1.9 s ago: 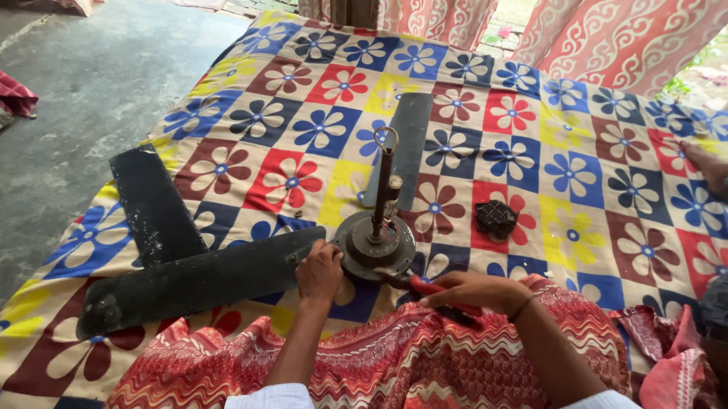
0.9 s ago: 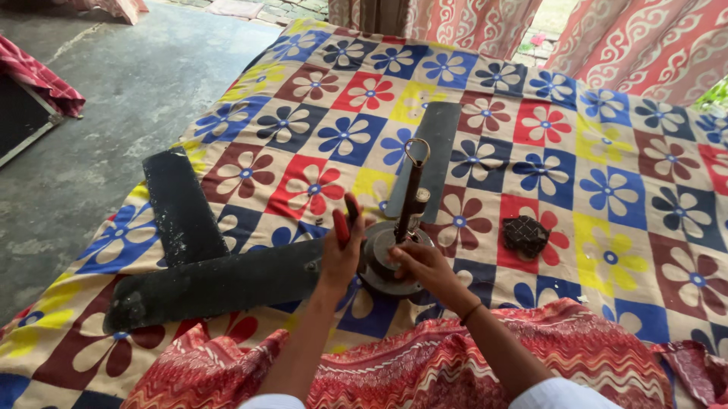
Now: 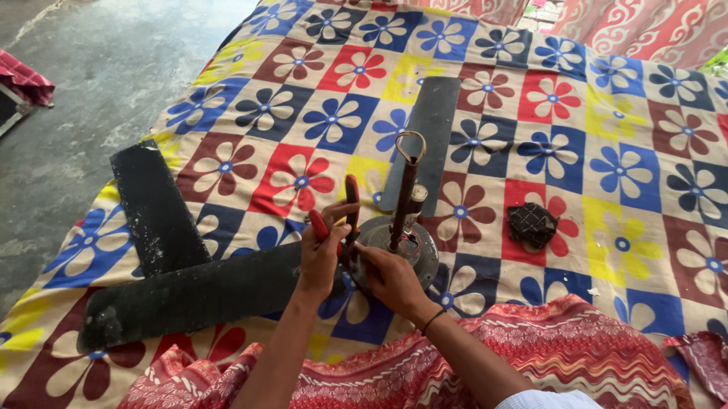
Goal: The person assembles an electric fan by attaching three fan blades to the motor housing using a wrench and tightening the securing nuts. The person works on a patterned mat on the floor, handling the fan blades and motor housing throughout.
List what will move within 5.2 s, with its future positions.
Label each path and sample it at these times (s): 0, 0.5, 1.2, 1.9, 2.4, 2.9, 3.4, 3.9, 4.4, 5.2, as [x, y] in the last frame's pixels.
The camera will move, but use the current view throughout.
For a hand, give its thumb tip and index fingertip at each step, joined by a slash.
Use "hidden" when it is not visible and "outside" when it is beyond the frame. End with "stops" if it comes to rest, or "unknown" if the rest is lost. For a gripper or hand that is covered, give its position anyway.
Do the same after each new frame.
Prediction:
red-handled pliers: [339, 225] [338, 228] [346, 231] [344, 221] [341, 231] [320, 245] [332, 242] [335, 242] [332, 243] [345, 248]
left hand: [347, 227]/[355, 210] [349, 229]/[342, 211] [361, 223]/[365, 210] [362, 232]/[364, 211] [366, 238]/[360, 213] [361, 240]/[318, 226] [372, 239]/[327, 229] [374, 242]/[330, 225] [373, 244]/[330, 229] [372, 254]/[349, 220]
right hand: [373, 273]/[356, 241] [356, 275]/[354, 246] [361, 259]/[359, 251] [330, 219]/[347, 180] [324, 233]/[312, 220] [306, 254]/[298, 246] [336, 229]/[303, 227] [338, 230]/[303, 226] [341, 224]/[308, 223] [305, 228]/[328, 231]

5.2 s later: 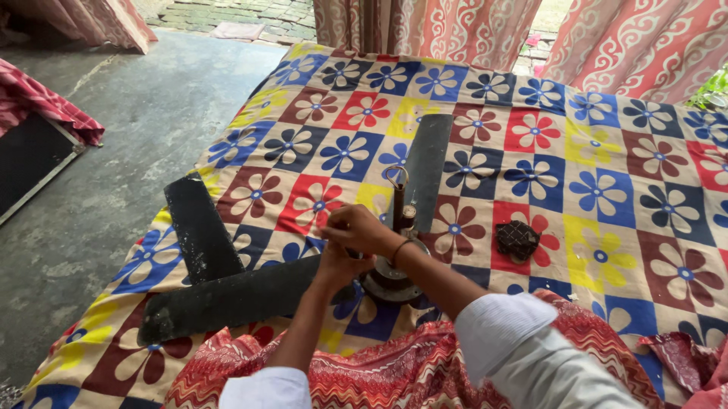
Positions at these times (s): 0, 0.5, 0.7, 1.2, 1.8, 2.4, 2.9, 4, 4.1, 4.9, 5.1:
ceiling fan motor with attached blades: [392, 277] [392, 277] [392, 277] [392, 277] [392, 277] [389, 273] [391, 271] [379, 262] [380, 264] stops
red-handled pliers: [350, 251] [353, 261] [354, 265] [356, 274] [358, 267] [360, 259] [378, 259] [396, 279] [396, 283] [458, 251] [450, 253]
left hand: [374, 258]/[354, 231] [369, 250]/[367, 238] [365, 254]/[368, 229] [365, 263]/[361, 227] [381, 254]/[362, 228] [348, 291]/[350, 295] [356, 281]/[351, 272] [351, 278]/[346, 269] [352, 278]/[349, 271] [338, 287]/[333, 280] [340, 289]/[336, 281]
right hand: [319, 233]/[337, 236] [324, 211]/[345, 221] [338, 240]/[359, 224] [338, 220]/[365, 229] [362, 256]/[343, 221] [382, 252]/[381, 237] [414, 256]/[411, 240] [414, 291]/[426, 306] [408, 287]/[417, 316] [456, 269]/[468, 283] [452, 267]/[463, 275]

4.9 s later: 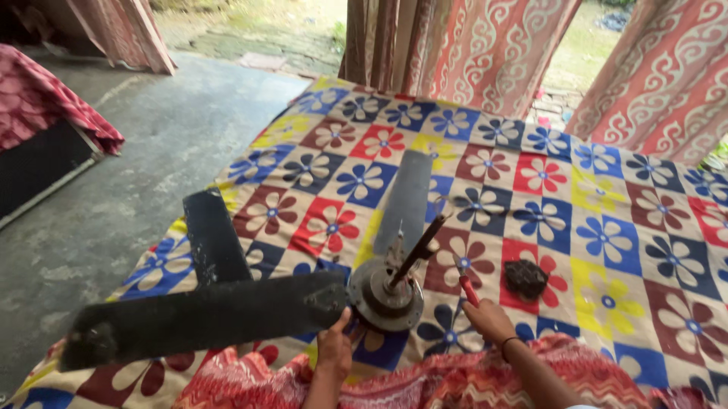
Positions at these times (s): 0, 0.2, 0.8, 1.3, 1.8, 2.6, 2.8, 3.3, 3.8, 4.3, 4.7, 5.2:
red-handled pliers: [468, 286] [459, 288] [454, 293] stops
left hand: [348, 311]/[343, 304] [349, 314]/[346, 306] [348, 319]/[351, 317] [343, 277]/[337, 282] [334, 259]/[329, 251] [361, 297]/[361, 290] [359, 299]/[359, 294] [361, 298]/[364, 292] [359, 295]/[366, 288] [365, 296]/[359, 292] stops
right hand: [465, 304]/[476, 320] [460, 302]/[470, 312] [398, 275]/[396, 264] [408, 269]/[405, 271] [414, 270]/[412, 271] [414, 276]/[410, 278] [418, 280]/[418, 280] [418, 296]/[422, 294] stops

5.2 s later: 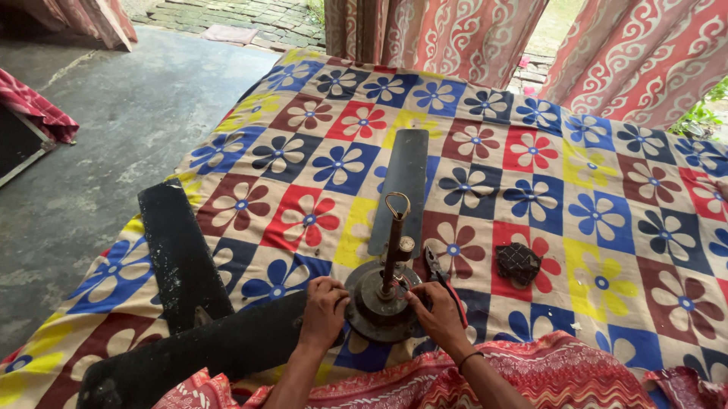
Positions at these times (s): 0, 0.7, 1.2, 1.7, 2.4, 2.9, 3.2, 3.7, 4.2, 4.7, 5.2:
ceiling fan motor with attached blades: [382, 301] [384, 298] [385, 298] [384, 298] [398, 288] [392, 302] stops
left hand: [348, 298]/[346, 293] [346, 297]/[342, 287] [350, 297]/[340, 293] [348, 296]/[341, 295] [295, 298]/[280, 299] [297, 302]/[280, 304] [298, 299]/[282, 301] [295, 281]/[279, 286] stops
right hand: [409, 293]/[414, 292] [409, 295]/[415, 292] [410, 293]/[416, 291] [408, 295]/[415, 292] [348, 306]/[348, 306] [350, 302]/[350, 303] [346, 296]/[354, 295] stops

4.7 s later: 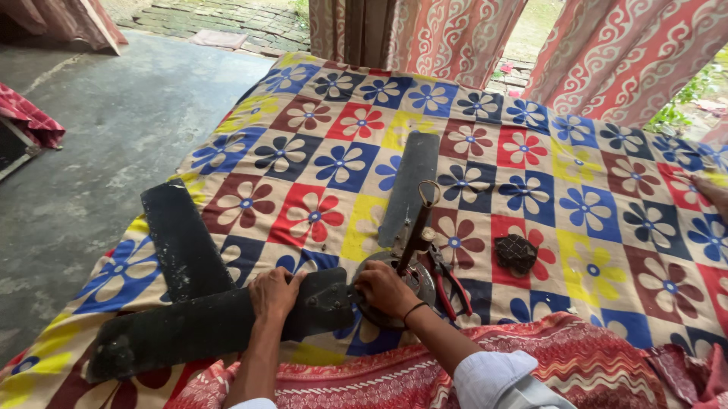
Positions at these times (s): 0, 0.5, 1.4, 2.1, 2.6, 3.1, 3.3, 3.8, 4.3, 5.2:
red-handled pliers: [447, 283] [447, 283] [447, 283] [447, 283] [447, 283] [447, 283] [447, 283] [437, 255] [445, 265] [458, 283]
left hand: [305, 273]/[290, 278] [303, 275]/[288, 280] [363, 287]/[356, 284] [364, 284]/[359, 278] [359, 286]/[362, 284] [358, 287]/[357, 285] [358, 288]/[357, 280] [356, 287]/[353, 286] [357, 285]/[356, 277] [353, 286]/[355, 278]
right hand: [360, 285]/[362, 284] [359, 285]/[361, 287] [433, 283]/[437, 289] [430, 290]/[427, 301] [426, 290]/[428, 311] [426, 289]/[425, 306] [426, 290]/[424, 306] [429, 266]/[435, 261] [418, 258]/[420, 259] [409, 254]/[416, 255]

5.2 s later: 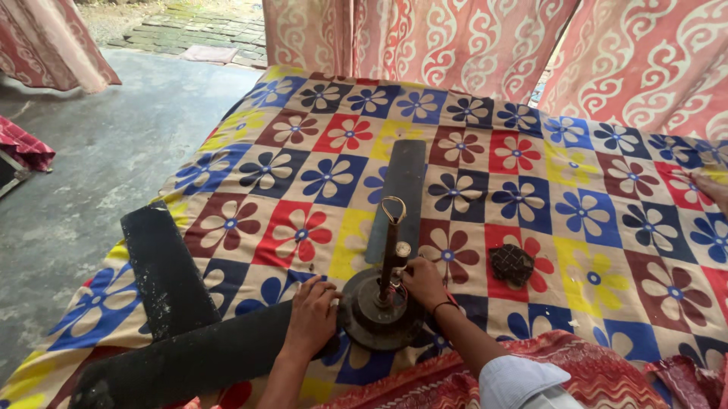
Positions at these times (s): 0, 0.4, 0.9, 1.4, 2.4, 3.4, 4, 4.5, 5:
ceiling fan motor with attached blades: [381, 308] [379, 309] [378, 308] [382, 311] [352, 267] [363, 280] stops
red-handled pliers: [446, 300] [428, 303] [428, 282] [450, 322] [381, 308] [370, 338] [372, 341] [368, 342] [365, 341]
left hand: [335, 307]/[337, 298] [339, 311]/[336, 304] [338, 308]/[336, 304] [328, 329]/[302, 294] [308, 276]/[305, 254] [310, 303]/[310, 294] [310, 304]/[310, 295] [311, 303]/[311, 294] [323, 311]/[313, 293]
right hand: [396, 269]/[402, 269] [423, 262]/[424, 265] [426, 310]/[447, 292] [450, 339]/[452, 349] [389, 288]/[376, 289] [375, 364]/[370, 349] [374, 368]/[371, 347] [372, 369]/[370, 349] [366, 366]/[365, 352]

